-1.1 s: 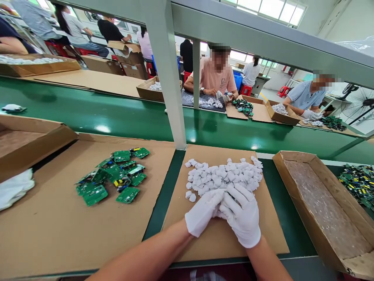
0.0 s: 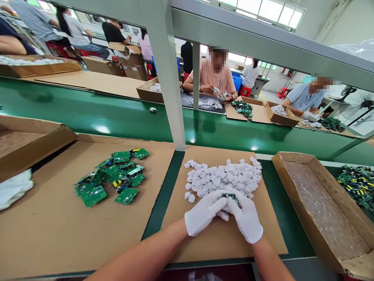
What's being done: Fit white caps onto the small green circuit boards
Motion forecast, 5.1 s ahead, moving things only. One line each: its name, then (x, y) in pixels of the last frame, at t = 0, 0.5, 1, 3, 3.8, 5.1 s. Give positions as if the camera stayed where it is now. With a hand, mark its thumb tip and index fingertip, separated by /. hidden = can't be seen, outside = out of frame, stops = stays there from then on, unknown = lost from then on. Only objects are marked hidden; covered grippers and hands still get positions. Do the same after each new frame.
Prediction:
small green circuit board: (228, 196) (231, 196) (231, 195) hidden (115, 131) (115, 131)
white plastic cap: hidden (232, 203) (233, 203) hidden (113, 129) (113, 129)
left hand: (233, 200)/(239, 200) (230, 196)/(237, 197) (230, 196)/(237, 198) (212, 140)/(206, 134) (147, 176)/(150, 164) unknown
right hand: (230, 199)/(225, 188) (230, 200)/(225, 185) (235, 196)/(227, 184) (226, 207)/(226, 188) (224, 210)/(219, 197) (224, 205)/(220, 194)

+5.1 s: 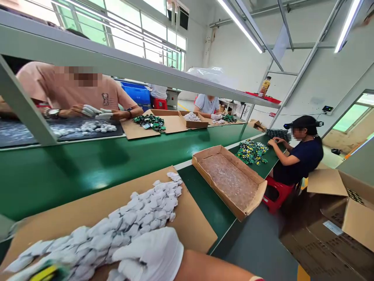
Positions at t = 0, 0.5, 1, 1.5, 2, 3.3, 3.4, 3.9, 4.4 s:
small green circuit board: hidden (88, 276) (89, 264) (101, 271) (120, 270) (118, 256) (116, 258) (108, 260) (119, 254)
right hand: (114, 268)/(107, 258) (157, 241)/(153, 238) (154, 251)/(148, 240) (170, 267)/(162, 242) (170, 270)/(159, 243) (136, 258)/(132, 241) (137, 254)/(129, 248) (113, 279)/(126, 231) (124, 263)/(131, 232)

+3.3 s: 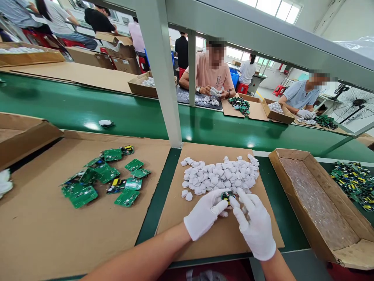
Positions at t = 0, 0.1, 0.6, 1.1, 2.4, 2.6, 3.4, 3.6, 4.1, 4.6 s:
left hand: (233, 202)/(237, 195) (233, 201)/(237, 196) (232, 198)/(232, 200) (232, 197)/(232, 204) (230, 197)/(237, 199) (231, 201)/(235, 200) (228, 201)/(230, 201) (229, 198)/(234, 195) (229, 195)/(234, 194) (231, 195)/(236, 194)
right hand: (236, 207)/(233, 192) (236, 204)/(231, 196) (224, 209)/(234, 184) (227, 203)/(230, 185) (232, 196)/(228, 183) (236, 195)/(229, 182) (225, 197)/(222, 182) (233, 194)/(227, 178) (230, 192)/(223, 182) (227, 194)/(222, 184)

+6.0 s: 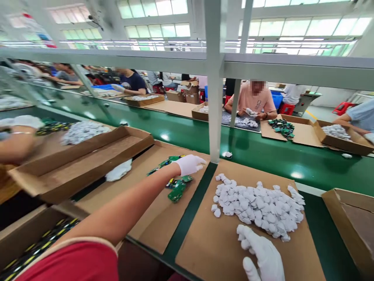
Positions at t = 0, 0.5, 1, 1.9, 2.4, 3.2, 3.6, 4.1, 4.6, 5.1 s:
small green circuit board: (185, 180) (182, 181) (218, 204) (250, 224) (256, 233) (260, 238) (257, 233) (254, 232) (249, 231) (252, 228)
left hand: (202, 169)/(207, 165) (189, 186)/(191, 178) (217, 183)/(226, 188) (250, 218)/(258, 217) (255, 237)/(263, 222) (261, 245)/(269, 242) (260, 245)/(269, 240) (262, 241)/(270, 237) (264, 250)/(267, 241) (264, 244)/(264, 244)
right hand: (245, 261)/(243, 228) (249, 249)/(246, 228) (244, 238)/(238, 225) (266, 275)/(266, 248) outside/(271, 247) (309, 254)/(306, 242) (276, 259)/(274, 245) (266, 246)/(263, 232) (257, 241)/(252, 229) (256, 250)/(270, 220)

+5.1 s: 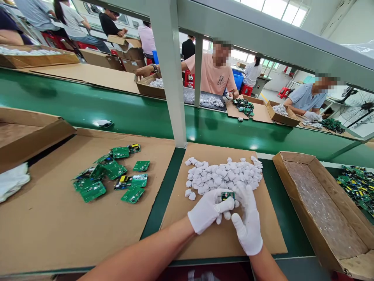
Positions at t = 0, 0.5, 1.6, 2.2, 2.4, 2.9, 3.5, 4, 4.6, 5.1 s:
small green circuit board: (228, 197) (231, 200) (230, 199) (236, 204) (234, 206) (235, 207) (233, 200) (230, 197) (233, 195) (234, 193)
white plastic cap: hidden (231, 205) hidden (238, 203) (238, 206) (238, 207) (233, 204) (229, 201) (234, 200) (235, 198)
left hand: (239, 206)/(238, 206) (234, 199)/(236, 208) (237, 205)/(238, 206) (236, 205)/(242, 199) (233, 205)/(242, 199) (233, 206)/(239, 198) (236, 204)/(240, 198) (236, 201)/(237, 200) (232, 197)/(236, 199) (238, 197)/(240, 203)
right hand: (232, 213)/(242, 186) (230, 208)/(234, 186) (231, 201)/(227, 189) (242, 197)/(233, 186) (237, 202)/(234, 184) (234, 203)/(233, 184) (232, 199)/(228, 187) (234, 198)/(228, 186) (233, 197)/(226, 190) (233, 196)/(227, 194)

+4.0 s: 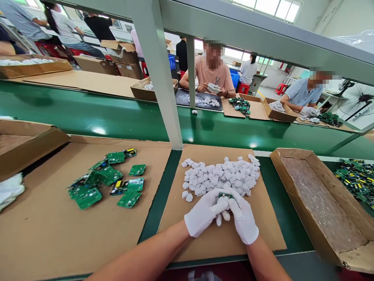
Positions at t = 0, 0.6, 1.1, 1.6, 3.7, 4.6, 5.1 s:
small green circuit board: (225, 197) (228, 195) (230, 193) (228, 193) (194, 137) stops
small green circuit board: (129, 153) (129, 153) (129, 153) (129, 153) hidden (144, 150) (173, 172)
white plastic cap: (224, 201) (229, 200) (230, 198) (229, 199) (194, 135) stops
left hand: (232, 200)/(233, 200) (228, 197)/(232, 199) (234, 197)/(236, 202) (230, 196)/(233, 201) (177, 150)/(179, 146) (150, 149)/(149, 145) unknown
right hand: (231, 198)/(225, 186) (230, 197)/(223, 189) (230, 196)/(224, 194) (234, 194)/(224, 187) (217, 217)/(223, 194) (219, 212)/(216, 195) (252, 195)/(248, 183)

